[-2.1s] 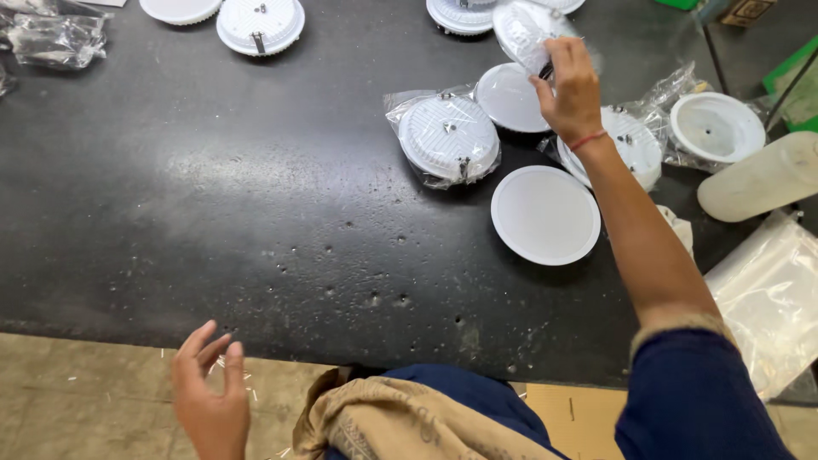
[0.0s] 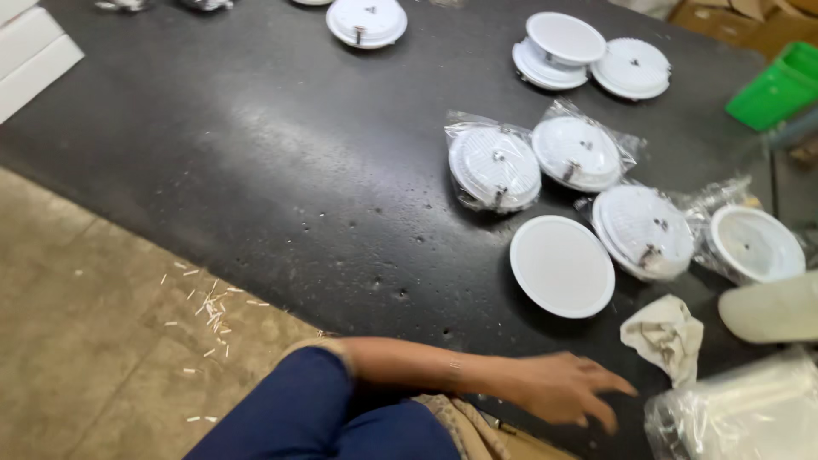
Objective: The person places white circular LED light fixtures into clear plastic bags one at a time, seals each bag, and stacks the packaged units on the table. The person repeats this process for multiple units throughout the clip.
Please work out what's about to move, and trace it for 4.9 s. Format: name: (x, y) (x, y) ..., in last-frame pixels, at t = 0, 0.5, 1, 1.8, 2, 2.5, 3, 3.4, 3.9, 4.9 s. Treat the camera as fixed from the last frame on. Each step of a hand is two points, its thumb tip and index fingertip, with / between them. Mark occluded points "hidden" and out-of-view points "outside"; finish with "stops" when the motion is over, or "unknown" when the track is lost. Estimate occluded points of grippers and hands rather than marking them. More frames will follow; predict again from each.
clear plastic bag: hidden hidden hidden (435, 272) (393, 254) (328, 205) (273, 133) (299, 142) (323, 183) (307, 218)
left hand: (579, 429)/(607, 433) (636, 449)/(694, 436) outside (410, 192)/(404, 184) (346, 179)/(340, 156) (269, 144)/(274, 143) (203, 69)/(203, 93) (263, 208)/(279, 191) (307, 263)/(334, 221) (305, 254)/(307, 229)

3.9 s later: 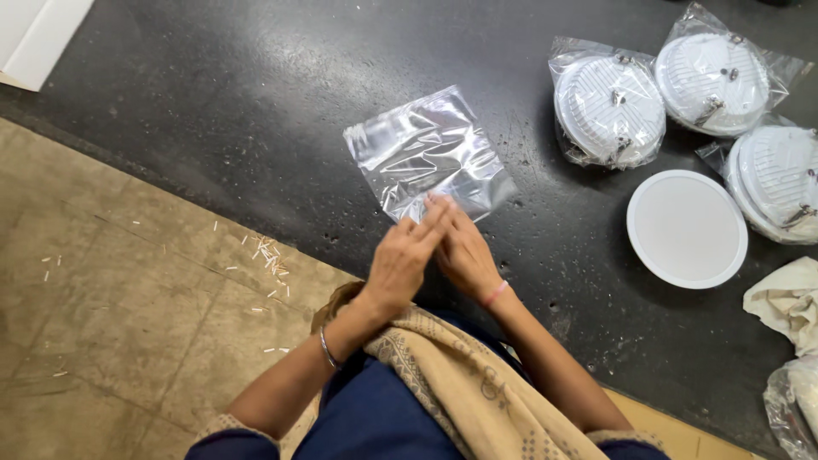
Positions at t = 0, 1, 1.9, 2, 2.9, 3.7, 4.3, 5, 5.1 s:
white round LED light: (686, 229) (686, 229) (686, 229) (686, 229) (686, 232) (564, 292) (486, 255) (433, 209) (436, 206)
clear plastic bag: (428, 156) (407, 193) (420, 214) (426, 213) (458, 214) (465, 238) (438, 221) (419, 202) (421, 201)
left hand: (418, 248)/(451, 205) (417, 240)/(423, 215) (439, 268)/(463, 237) (439, 273)/(464, 240) (471, 246)/(498, 224) (508, 298)/(542, 254) (496, 301)/(537, 258) (444, 304)/(472, 258) (422, 294)/(433, 233)
right hand: (438, 235)/(431, 203) (377, 188)/(384, 144) (392, 221)/(393, 187) (400, 229)/(399, 196) (694, 290)/(694, 252) (632, 292)/(609, 280) (549, 253)/(532, 247) (490, 223)/(491, 211) (490, 218)/(492, 214)

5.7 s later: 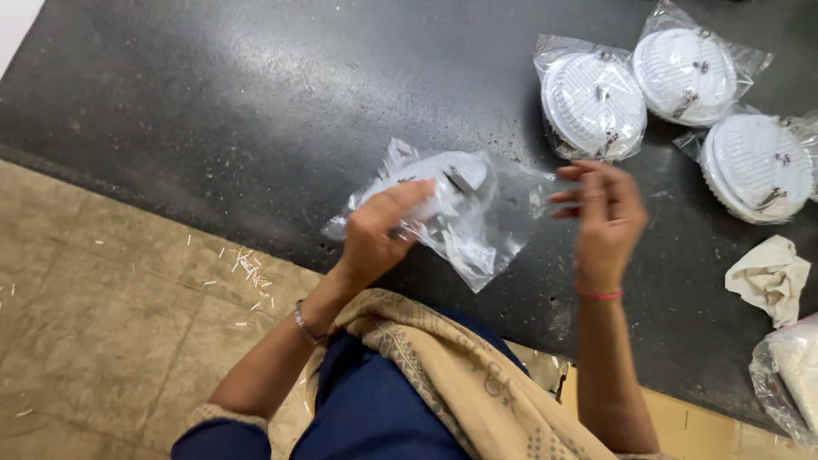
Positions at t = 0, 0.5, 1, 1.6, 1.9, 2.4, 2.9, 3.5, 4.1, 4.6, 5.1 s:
white round LED light: (435, 194) (443, 259) (447, 274) (456, 275) (460, 274) (452, 269) (446, 269) (445, 270) (454, 267) (459, 271) (460, 272)
clear plastic bag: (450, 208) (442, 248) (449, 266) (458, 268) (460, 267) (452, 263) (447, 261) (446, 262) (455, 262) (460, 267) (460, 268)
left hand: (416, 219)/(425, 189) (423, 230)/(423, 215) (456, 217)/(455, 204) (449, 232)/(448, 218) (459, 272)/(458, 222) (435, 211)/(439, 205) (415, 190)/(420, 191) (418, 194)/(425, 194) (509, 300)/(464, 231) (468, 224)/(454, 218) (440, 235)/(454, 225)
right hand: (572, 184)/(560, 177) (493, 223)/(472, 212) (463, 243)/(454, 229) (458, 239)/(455, 228) (464, 240)/(455, 229) (477, 224)/(453, 218) (464, 232)/(445, 217) (457, 233)/(460, 231) (465, 209)/(452, 216) (465, 207)/(451, 220) (461, 217)/(452, 224)

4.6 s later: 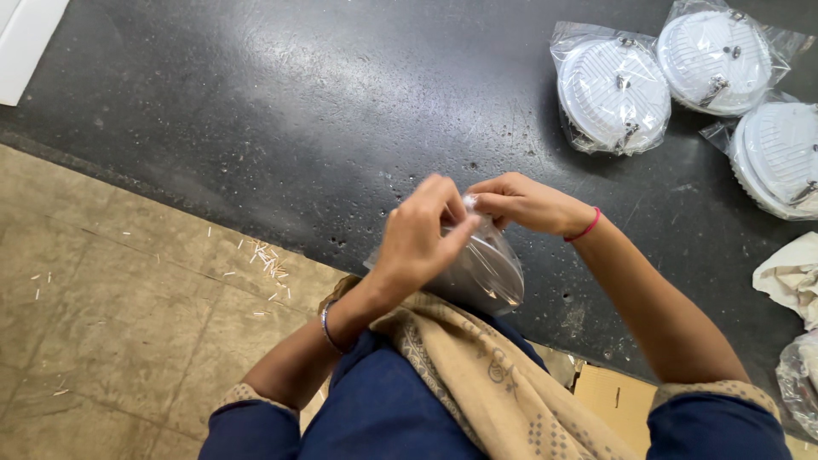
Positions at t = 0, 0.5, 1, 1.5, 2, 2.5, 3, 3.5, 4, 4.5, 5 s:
white round LED light: (465, 264) (465, 266) (470, 266) (526, 240) (682, 208) stops
clear plastic bag: (467, 261) (466, 262) (471, 264) (523, 237) (676, 210) (683, 207) stops
white round LED light: hidden hidden hidden outside outside outside outside outside outside outside (421, 137)
left hand: (475, 218)/(461, 211) (447, 228)/(461, 219) (464, 230)/(459, 223) (432, 186)/(433, 155) (397, 200)/(401, 177) (405, 216)/(413, 200) (467, 273)/(468, 258) (360, 226)/(357, 214) (235, 208)/(235, 198) (206, 198)/(205, 188) (330, 136)/(331, 121)
right hand: (474, 201)/(460, 213) (469, 211)/(461, 217) (466, 222)/(455, 219) (583, 238)/(577, 221) (669, 274)/(669, 268) (553, 275)/(552, 265) (533, 279)/(524, 269) (464, 166)/(450, 142) outside outside (471, 151)/(470, 137)

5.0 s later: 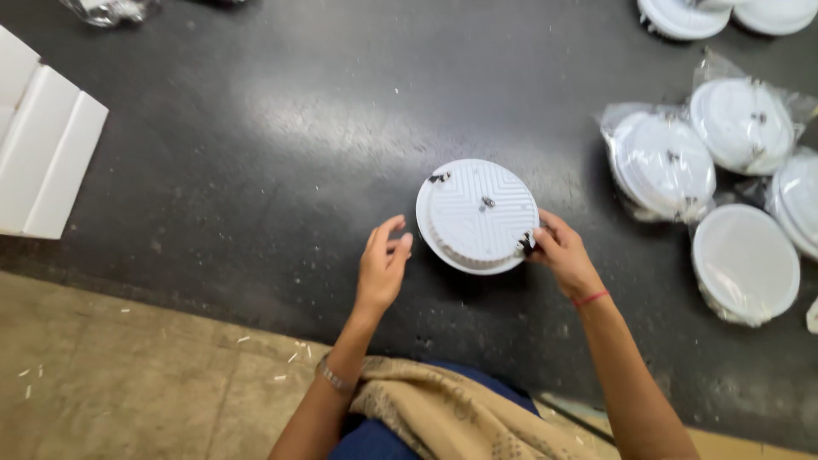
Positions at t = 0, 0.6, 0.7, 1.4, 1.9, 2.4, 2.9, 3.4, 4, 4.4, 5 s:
white round LED light: (478, 215) (648, 273) (667, 262) (640, 295) stops
white round LED light: hidden (501, 271) (504, 276) (516, 255) stops
left hand: (406, 236)/(401, 217) (438, 264)/(435, 250) (439, 275)/(434, 260) (472, 290)/(453, 278) (560, 371)/(553, 352) (676, 405)/(675, 396) outside/(807, 459) outside outside outside outside
right hand: (536, 229)/(529, 212) (720, 303)/(717, 286) (723, 310)/(728, 291) (655, 405)/(655, 391) (653, 431)/(650, 417) outside outside outside outside outside outside

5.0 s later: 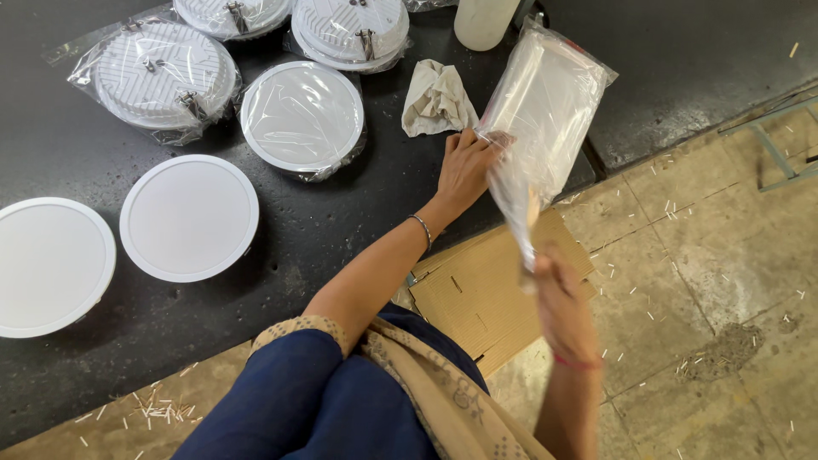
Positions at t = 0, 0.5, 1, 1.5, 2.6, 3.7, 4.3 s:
clear plastic bag: (520, 204) (520, 204) (241, 219) outside outside outside outside
left hand: (500, 157)/(511, 136) (405, 232)/(428, 190) (84, 317)/(95, 298) outside outside outside outside
right hand: (543, 265)/(534, 273) (663, 213)/(640, 213) (352, 120)/(339, 126) (15, 282)/(22, 268) (433, 106)/(435, 85) (250, 42)/(269, 34) outside

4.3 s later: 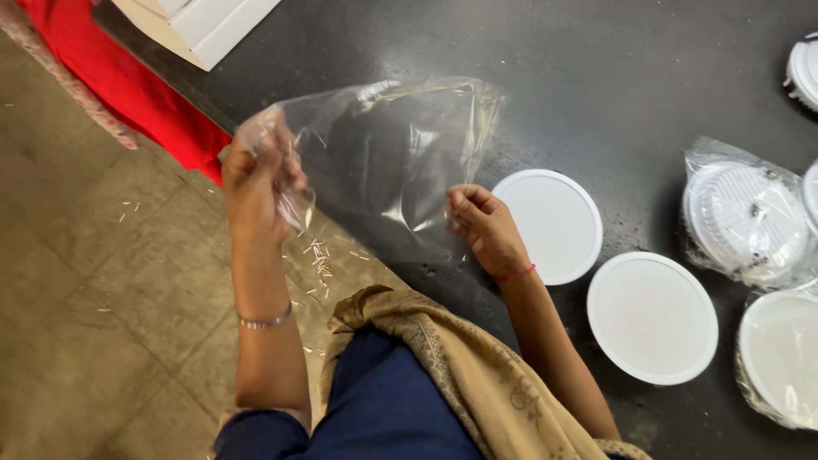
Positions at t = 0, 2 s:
clear plastic bag: (383, 166) (445, 53)
left hand: (275, 137)/(275, 116) (347, 5)/(339, 14)

